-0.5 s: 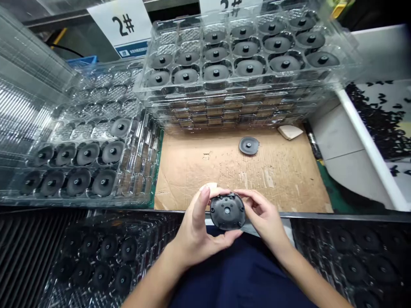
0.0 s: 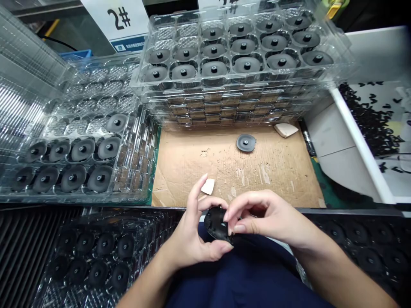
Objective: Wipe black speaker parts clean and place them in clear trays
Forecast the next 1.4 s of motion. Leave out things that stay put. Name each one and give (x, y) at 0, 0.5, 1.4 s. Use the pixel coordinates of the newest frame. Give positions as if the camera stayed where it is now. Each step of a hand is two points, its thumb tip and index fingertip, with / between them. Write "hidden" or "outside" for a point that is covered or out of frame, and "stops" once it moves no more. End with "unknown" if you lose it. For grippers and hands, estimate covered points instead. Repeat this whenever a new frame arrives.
black oval speaker part: (218, 225) (223, 214) (223, 214)
left hand: (230, 244)/(205, 175) (231, 240)/(203, 178) (226, 225)/(217, 207)
right hand: (229, 232)/(225, 223) (243, 221)/(242, 221) (241, 221)/(241, 220)

